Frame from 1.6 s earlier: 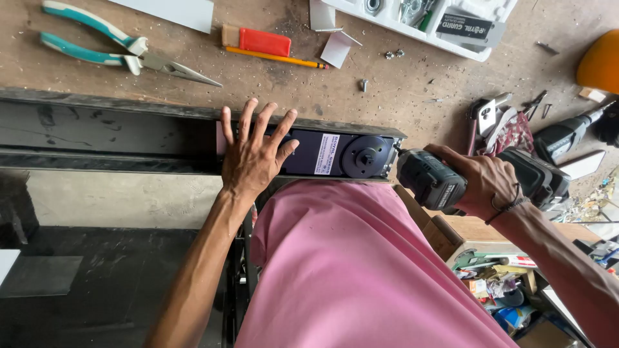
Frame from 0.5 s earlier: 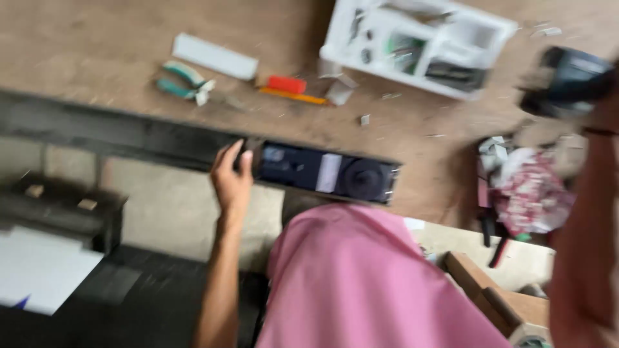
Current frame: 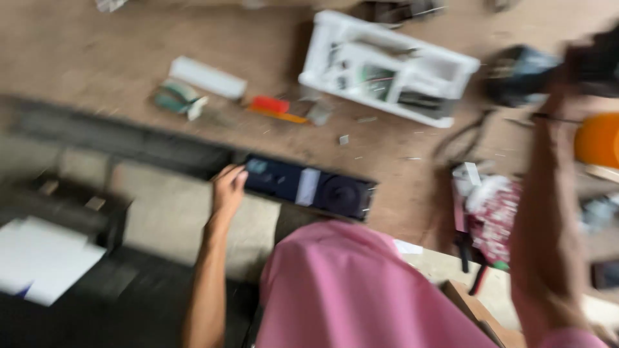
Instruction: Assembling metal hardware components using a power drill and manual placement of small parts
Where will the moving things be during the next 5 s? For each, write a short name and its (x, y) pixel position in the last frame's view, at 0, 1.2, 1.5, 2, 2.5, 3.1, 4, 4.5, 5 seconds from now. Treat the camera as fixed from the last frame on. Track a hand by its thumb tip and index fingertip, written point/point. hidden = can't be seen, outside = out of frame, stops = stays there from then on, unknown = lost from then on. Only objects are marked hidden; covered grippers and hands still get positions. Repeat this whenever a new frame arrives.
cordless impact driver: (542, 73) (513, 88) hidden hidden hidden hidden hidden hidden hidden
corded power drill: (600, 211) (563, 219) (564, 216) (443, 250) (277, 297) (228, 239) (230, 234) stops
thin drill bit: hidden outside hidden hidden hidden (189, 175) (181, 167) stops
left hand: (246, 171)/(245, 165) (222, 179)/(225, 149) (230, 173)/(233, 144) (207, 156)/(208, 144) (215, 171)/(209, 135) stops
right hand: (520, 38)/(538, 25) (499, 256)/(548, 249) (456, 192)/(479, 163) unknown

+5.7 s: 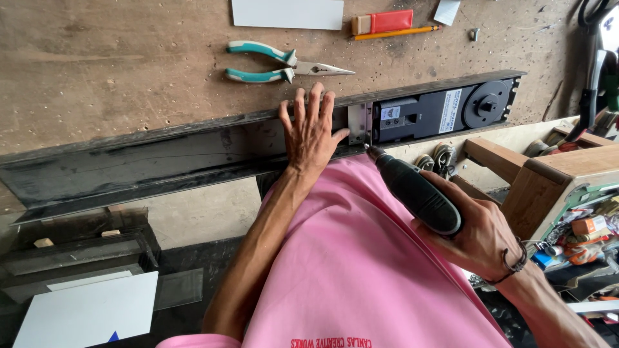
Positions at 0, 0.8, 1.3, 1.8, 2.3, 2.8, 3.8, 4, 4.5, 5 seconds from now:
corded power drill: (418, 193) (401, 195) (403, 191) (405, 194) (402, 196) (406, 194) (411, 192) (440, 193) (437, 155) (429, 150)
thin drill bit: (366, 146) (359, 145) (361, 145) (365, 150) hidden hidden hidden (374, 150) (372, 123) (361, 123)
left hand: (347, 133)/(329, 94) (346, 133)/(328, 96) (344, 134)/(327, 95) (344, 133)/(326, 96) (344, 133)/(326, 96) (344, 134)/(326, 97) (344, 133)/(326, 95) (345, 134)/(325, 95) (348, 135)/(324, 83) (350, 136)/(324, 81)
right hand: (418, 228)/(424, 173) (408, 223)/(404, 166) (415, 216)/(399, 168) (413, 208)/(393, 167) (410, 205)/(389, 171) (409, 205)/(389, 172) (427, 212)/(400, 168) (450, 219)/(433, 163) (440, 183)/(440, 129) (434, 175)/(433, 125)

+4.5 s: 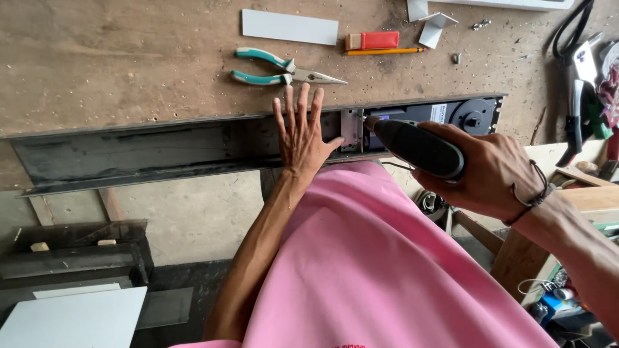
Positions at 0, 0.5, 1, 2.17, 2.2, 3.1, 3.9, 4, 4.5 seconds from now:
corded power drill: (419, 147) (412, 142) (436, 153) (410, 138) (410, 138) (394, 145) (389, 143) (389, 142) (388, 147)
thin drill bit: (360, 116) (350, 118) (362, 124) (347, 114) (347, 114) (339, 112) hidden hidden hidden
right hand: (422, 174)/(421, 122) (417, 167)/(415, 119) (441, 181)/(439, 128) (417, 162)/(413, 117) (417, 162)/(412, 117) (405, 163)/(389, 116) (402, 169)/(382, 118) (402, 167)/(382, 119) (398, 159)/(377, 122)

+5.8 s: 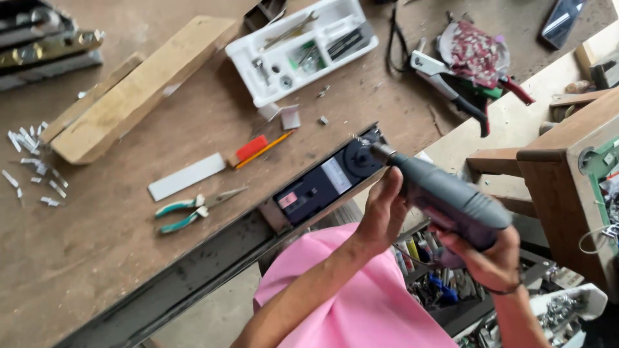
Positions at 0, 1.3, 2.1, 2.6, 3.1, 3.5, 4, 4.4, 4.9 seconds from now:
corded power drill: (453, 201) (444, 91) (424, 108) (426, 111) (426, 112) (419, 119) (414, 115) (423, 108) (422, 106)
maroon and white patterned cloth: (474, 54) (505, 52) (504, 44) stops
metal chuck key: hidden hidden (438, 62) (432, 67) (427, 68) (422, 69) (417, 70) (421, 64) (425, 58)
thin drill bit: (365, 142) (448, 24) (418, 55) (418, 55) (415, 55) (408, 55) (400, 55) (404, 41) (402, 31)
left hand: (392, 171)/(413, 162) (457, 65)/(456, 77) (421, 68)/(419, 62) (415, 66)/(414, 62) (417, 66)/(411, 62) (412, 72)/(405, 69) (401, 67)/(398, 67) (408, 51)/(408, 57) (406, 40)/(404, 51)
right hand: (445, 242)/(466, 195) (499, 34)/(503, 11) (438, 59)/(438, 73) (431, 66)/(429, 80) (424, 66)/(429, 91) (404, 69)/(410, 83) (416, 72)/(416, 74) (426, 66)/(423, 81) (430, 71)/(423, 57)

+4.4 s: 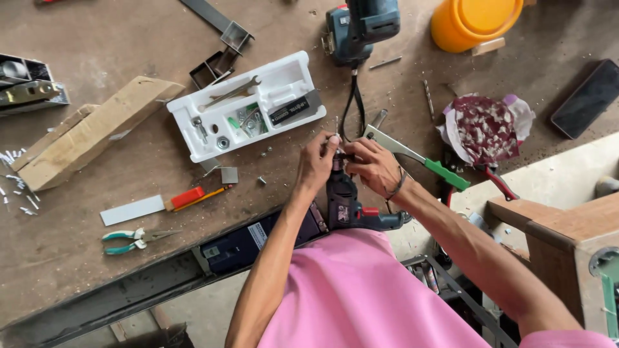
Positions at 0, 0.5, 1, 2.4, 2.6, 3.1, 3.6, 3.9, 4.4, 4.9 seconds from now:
corded power drill: (342, 201) (344, 198) (344, 198) (344, 201) (348, 203) (354, 259) (346, 281) (374, 253) (433, 264) (382, 259)
metal chuck key: (345, 157) (352, 150) (398, 114) (397, 130) stops
thin drill bit: (338, 125) (338, 112) (337, 115) hidden hidden hidden hidden hidden (311, 161) (346, 176)
left hand: (337, 138)/(342, 141) (338, 126)/(341, 132) (334, 128)/(335, 131) (349, 151)/(338, 152) (358, 162)/(348, 156) (369, 203)/(366, 215) (369, 253)/(363, 250) (366, 246)/(378, 234) (328, 178)/(342, 149) (346, 156)/(356, 171)
right hand: (350, 160)/(349, 173) (359, 164)/(352, 148) (392, 119)/(395, 110) (341, 235)/(353, 182) (346, 236)/(356, 189) (346, 269)/(385, 245) (337, 276)/(379, 264) (379, 265)/(385, 265) (389, 284)/(460, 274) (362, 282)/(408, 267)

